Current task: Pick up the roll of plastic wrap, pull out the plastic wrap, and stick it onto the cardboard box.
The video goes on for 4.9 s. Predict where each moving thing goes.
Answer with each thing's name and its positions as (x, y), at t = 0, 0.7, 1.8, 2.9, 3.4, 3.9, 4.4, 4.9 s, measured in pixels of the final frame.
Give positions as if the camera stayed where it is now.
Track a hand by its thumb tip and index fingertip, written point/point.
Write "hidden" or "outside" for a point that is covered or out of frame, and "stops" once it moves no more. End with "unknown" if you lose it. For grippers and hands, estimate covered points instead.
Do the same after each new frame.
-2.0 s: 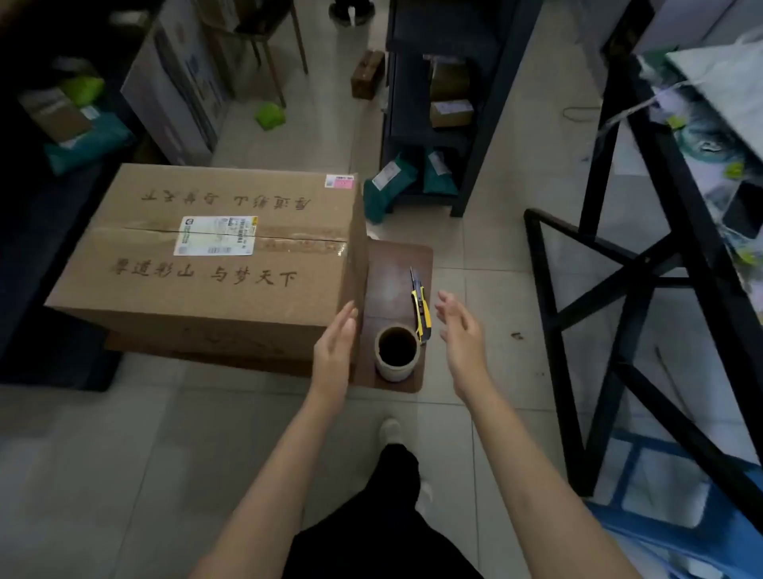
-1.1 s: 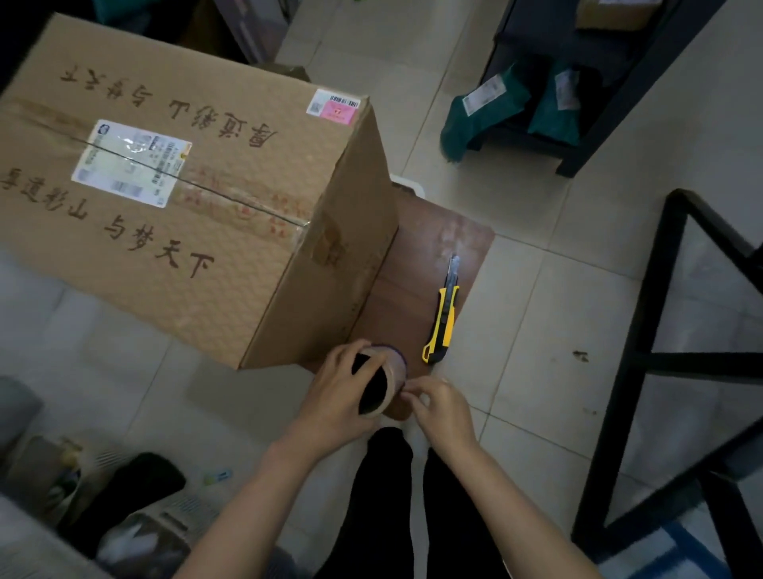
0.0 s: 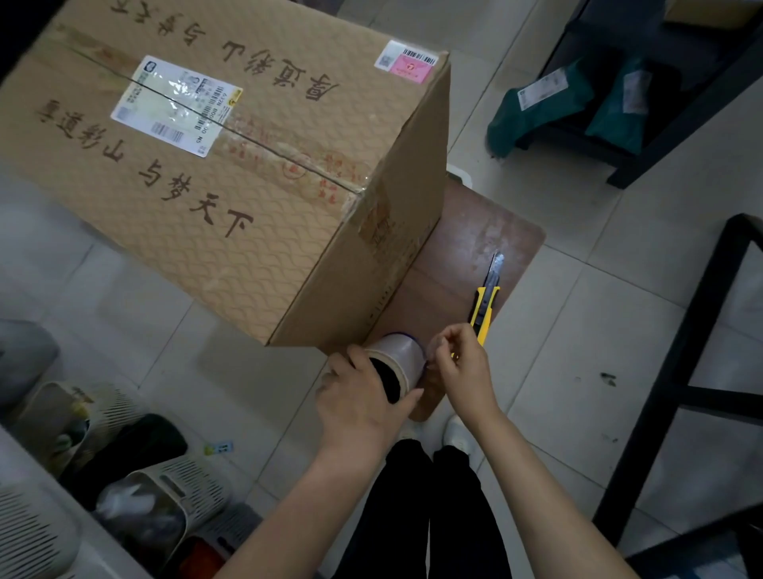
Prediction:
roll of clear plastic wrap: (393, 368) (405, 373) (387, 356) (366, 370) (367, 369) (366, 369) (360, 376) (358, 377)
left hand: (420, 384)/(349, 348) (391, 415)/(430, 353) (390, 389)/(386, 302) (392, 402)/(330, 357) (399, 403)/(336, 367) (397, 405)/(337, 367) (390, 433)/(337, 365) (375, 429)/(326, 358)
right hand: (439, 339)/(439, 342) (444, 357)/(444, 353) (446, 258)/(441, 267) (422, 235)/(418, 232) (418, 254)/(442, 246) (407, 251)/(422, 250) (408, 248)/(424, 250) (439, 254)/(423, 246)

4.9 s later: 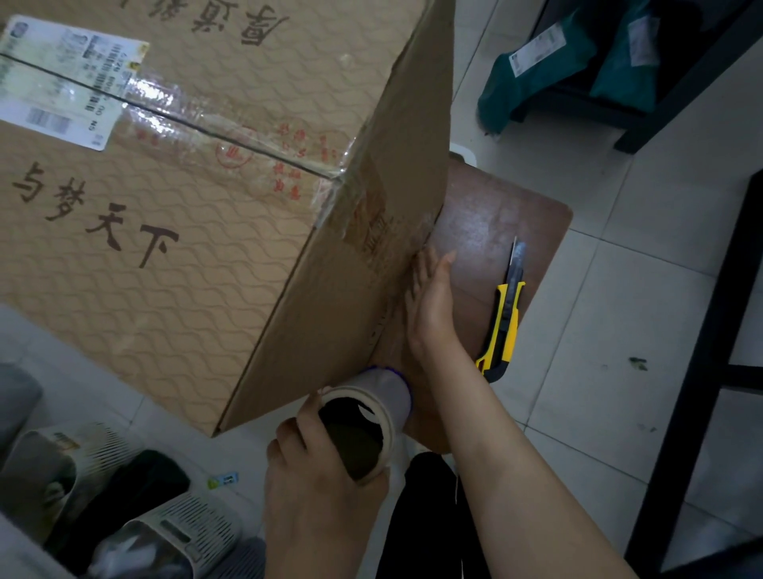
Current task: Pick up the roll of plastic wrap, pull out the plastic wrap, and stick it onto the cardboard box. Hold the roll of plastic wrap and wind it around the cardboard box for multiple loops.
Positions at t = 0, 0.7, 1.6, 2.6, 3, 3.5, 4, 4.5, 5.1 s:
roll of clear plastic wrap: (365, 418) (359, 421) (362, 422) (358, 460) (351, 510) (286, 493) (228, 457) (167, 453) (104, 357)
left hand: (394, 488)/(321, 399) (393, 506)/(321, 419) (381, 493)/(335, 412) (329, 493)/(333, 447) (305, 500)/(307, 447) (245, 481)/(258, 422) (195, 444)/(220, 376) (127, 439)/(165, 377) (53, 340)/(98, 300)
right hand: (450, 251)/(427, 242) (401, 287)/(407, 269) (460, 350)/(433, 352) (415, 468)/(418, 442) (400, 522)/(425, 481) (326, 520)/(359, 491) (242, 482)/(296, 464) (178, 477)/(230, 483) (108, 378)/(165, 398)

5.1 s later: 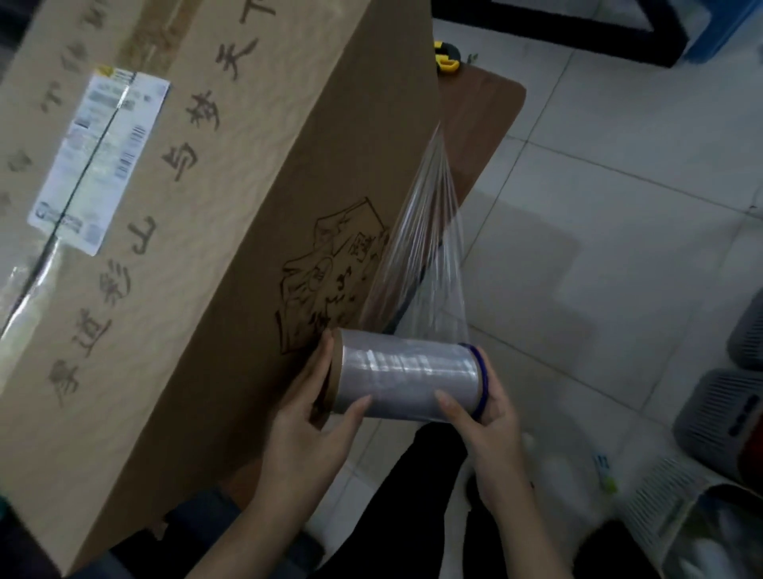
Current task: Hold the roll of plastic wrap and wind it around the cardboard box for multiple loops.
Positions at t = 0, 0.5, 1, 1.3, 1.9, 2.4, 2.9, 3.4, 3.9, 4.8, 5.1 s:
roll of clear plastic wrap: (405, 376) (377, 439) (338, 506) (325, 524) (282, 565) (268, 536) (209, 519) (147, 476) (77, 400) (38, 283) (36, 264)
left hand: (373, 402)/(334, 332) (336, 468)/(311, 402) (286, 525)/(271, 459) (263, 544)/(260, 465) outside/(223, 525) outside/(241, 528) (163, 562)/(183, 504) (95, 483)/(122, 445) (35, 395)/(58, 379) (8, 258)/(48, 255) outside/(46, 237)
right hand: (434, 398)/(464, 350) (404, 460)/(447, 412) (366, 528)/(416, 485) (356, 545)/(408, 509) (332, 568)/(369, 533) (326, 562)/(342, 524) (274, 536)/(283, 513) (196, 499)/(223, 478) (116, 431)/(150, 416) (42, 309)/(86, 322) (41, 288)/(90, 295)

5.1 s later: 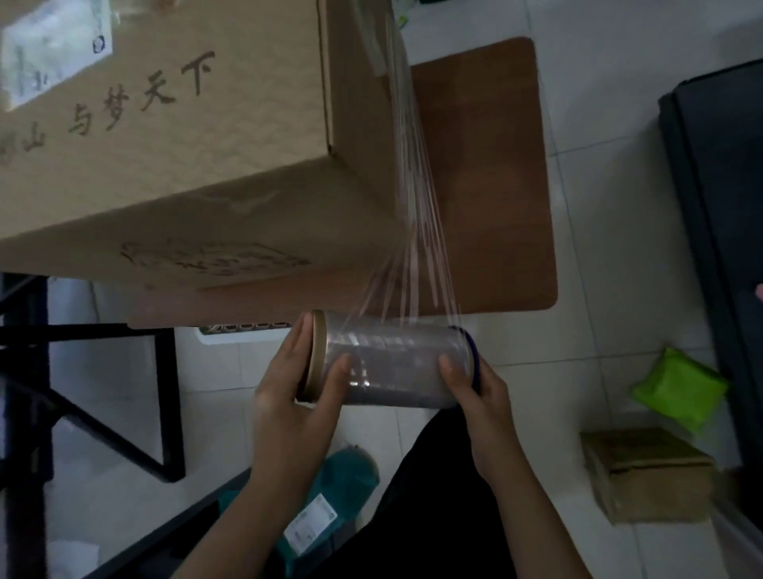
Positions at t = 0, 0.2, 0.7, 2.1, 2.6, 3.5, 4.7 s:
roll of clear plastic wrap: (391, 362) (373, 375) (320, 369) (197, 365) (139, 374) (64, 357) (62, 278)
left hand: (348, 360)/(313, 311) (330, 362)/(302, 308) (276, 335)/(273, 284) (140, 311)/(192, 273) (94, 320)/(123, 302) outside/(35, 308) outside/(29, 243)
right hand: (438, 362)/(435, 335) (426, 376)/(439, 333) (376, 382)/(402, 346) (252, 407)/(274, 369) (200, 417)/(211, 387) (114, 411)/(139, 379) (113, 333)/(138, 303)

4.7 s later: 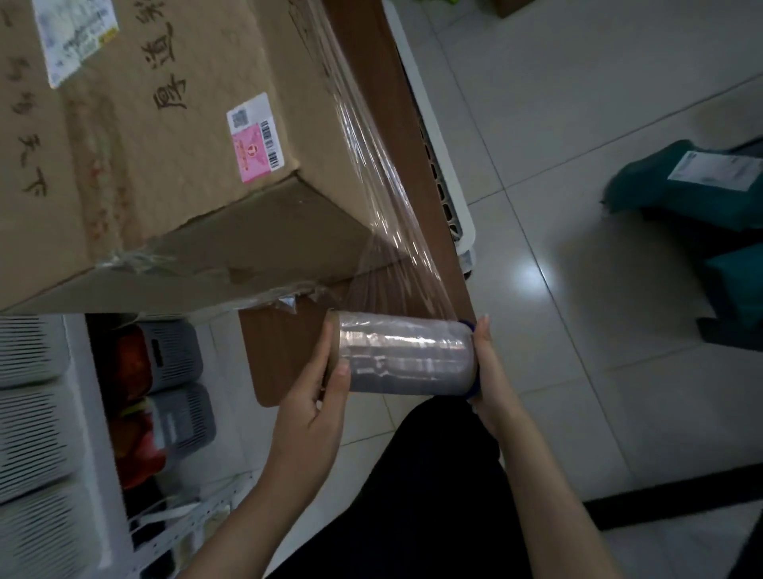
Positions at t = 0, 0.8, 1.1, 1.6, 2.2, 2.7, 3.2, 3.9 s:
roll of clear plastic wrap: (403, 355) (288, 403) (255, 416) (202, 419) (133, 415) (126, 341) (92, 314) (57, 221)
left hand: (343, 362)/(335, 313) (211, 384)/(229, 352) (182, 401)/(197, 366) (125, 392)/(152, 359) (77, 376)/(116, 348) (86, 302)/(132, 281) (56, 272)/(106, 259) (18, 177)/(52, 183)
right hand: (480, 312)/(443, 328) (360, 409)/(346, 388) (328, 439)/(318, 404) (260, 471)/(293, 435) (165, 468)/(213, 435) (144, 388)/(184, 380) (107, 362)/(139, 358) (74, 267)/(104, 268)

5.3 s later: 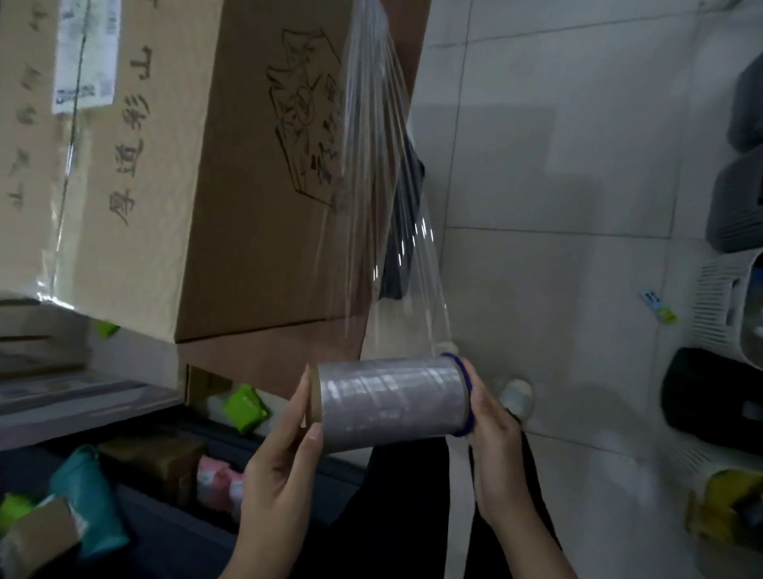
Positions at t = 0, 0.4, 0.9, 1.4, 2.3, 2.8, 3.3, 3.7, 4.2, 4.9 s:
roll of clear plastic wrap: (390, 402) (285, 411) (225, 428) (172, 374) (105, 330) (69, 278) (61, 184) (81, 150) (105, 71) outside
left hand: (320, 427)/(316, 376) (221, 425)/(221, 374) (163, 423)/(177, 380) (107, 357)/(128, 330) (50, 310)/(91, 284) (23, 244)/(69, 227) (18, 143)/(51, 142) (33, 101)/(91, 114) (68, 15)/(120, 39) outside
right hand: (472, 387)/(452, 359) (362, 407)/(354, 381) (299, 427)/(298, 408) (242, 398)/(251, 382) (159, 372)/(165, 363) (112, 327)/(125, 315) (100, 233)/(118, 224) (112, 201)/(120, 194) (126, 128)/(138, 128) (138, 33)/(167, 38)

